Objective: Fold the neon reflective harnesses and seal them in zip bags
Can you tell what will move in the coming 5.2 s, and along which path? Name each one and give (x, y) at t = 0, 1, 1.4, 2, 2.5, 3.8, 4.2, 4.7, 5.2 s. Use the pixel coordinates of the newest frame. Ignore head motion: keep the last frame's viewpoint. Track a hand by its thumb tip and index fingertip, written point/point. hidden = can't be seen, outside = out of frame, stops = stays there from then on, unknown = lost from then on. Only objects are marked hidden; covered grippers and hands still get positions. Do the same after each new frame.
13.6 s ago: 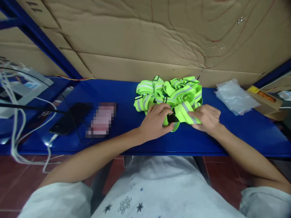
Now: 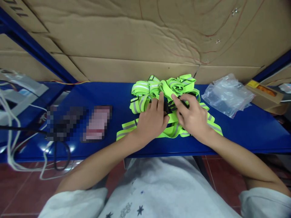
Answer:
neon green reflective harness: (173, 124) (177, 118) (170, 123) (172, 123) (172, 123) (177, 128) (173, 128) (175, 128) (177, 127)
left hand: (165, 115)/(163, 94) (179, 126)/(172, 89) (170, 109)/(169, 111) (172, 123)/(176, 121) (175, 114)/(177, 115) (188, 143)/(189, 151) (184, 141)/(185, 149) (186, 143)/(191, 138) (188, 149)/(196, 148)
right hand: (180, 108)/(171, 96) (188, 110)/(179, 99) (179, 110)/(177, 113) (188, 102)/(181, 115) (181, 105)/(169, 105) (178, 105)/(172, 104) (172, 136)/(163, 112) (174, 122)/(170, 114) (177, 111)/(170, 107)

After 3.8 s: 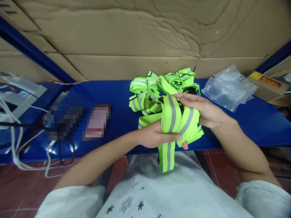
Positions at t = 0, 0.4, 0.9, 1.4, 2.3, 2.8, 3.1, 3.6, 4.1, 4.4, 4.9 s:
neon green reflective harness: (176, 123) (172, 123) (174, 123) (176, 122) (187, 117) (173, 122) (169, 121) (169, 124) (175, 122) (175, 121) (180, 122)
left hand: (187, 138)/(189, 146) (183, 136)/(185, 144) (185, 138)/(191, 133) (188, 144)/(196, 143) (184, 142)/(193, 138) (181, 136)/(181, 144) (178, 132)/(180, 139) (180, 145)/(185, 138) (184, 144)/(186, 137) (181, 143)/(185, 131) (183, 139)/(184, 129)
right hand: (177, 99)/(171, 100) (171, 131)/(162, 107) (173, 117)/(169, 109) (176, 105)/(169, 102) (190, 104)/(188, 101) (174, 102)/(173, 102) (166, 129)/(163, 111) (168, 121)/(162, 103) (174, 115)/(173, 98) (177, 103)/(174, 102) (188, 87)/(175, 96)

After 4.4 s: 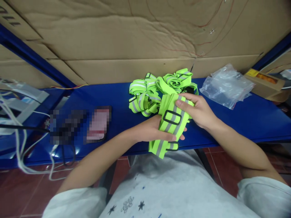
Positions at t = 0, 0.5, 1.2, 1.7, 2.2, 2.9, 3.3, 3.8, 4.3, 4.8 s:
neon green reflective harness: (173, 120) (179, 121) (185, 113) (185, 105) (181, 114) (173, 122) (172, 121) (174, 117) (175, 111) (175, 111)
left hand: (180, 140)/(184, 129) (182, 137)/(183, 128) (173, 120)/(179, 125) (171, 128)/(176, 101) (181, 136)/(182, 126) (180, 129)/(184, 133) (181, 130)/(184, 127) (183, 141)/(190, 129) (183, 129)/(178, 120) (183, 130)/(180, 120)
right hand: (174, 102)/(172, 102) (184, 86)/(173, 96) (199, 74)/(188, 79) (201, 78)/(191, 80) (190, 90)/(183, 87) (179, 97)/(170, 106) (165, 120)/(168, 105) (171, 105)/(171, 102) (174, 112)/(178, 92) (173, 111)/(177, 91)

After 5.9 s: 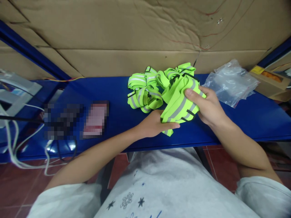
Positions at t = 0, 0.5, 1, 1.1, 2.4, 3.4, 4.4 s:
neon green reflective harness: (181, 103) (175, 113) (171, 121) (169, 120) (167, 110) (171, 111) (168, 111)
left hand: (182, 126)/(178, 119) (175, 120)/(174, 115) (174, 112)/(166, 102) (172, 110)/(163, 99) (171, 115)/(174, 105) (174, 115)/(172, 95) (170, 107)/(171, 95)
right hand: (183, 91)/(179, 90) (174, 113)/(168, 107) (171, 133)/(165, 112) (170, 135)/(163, 117) (167, 112)/(164, 106) (168, 107)/(170, 105) (252, 92)/(235, 91)

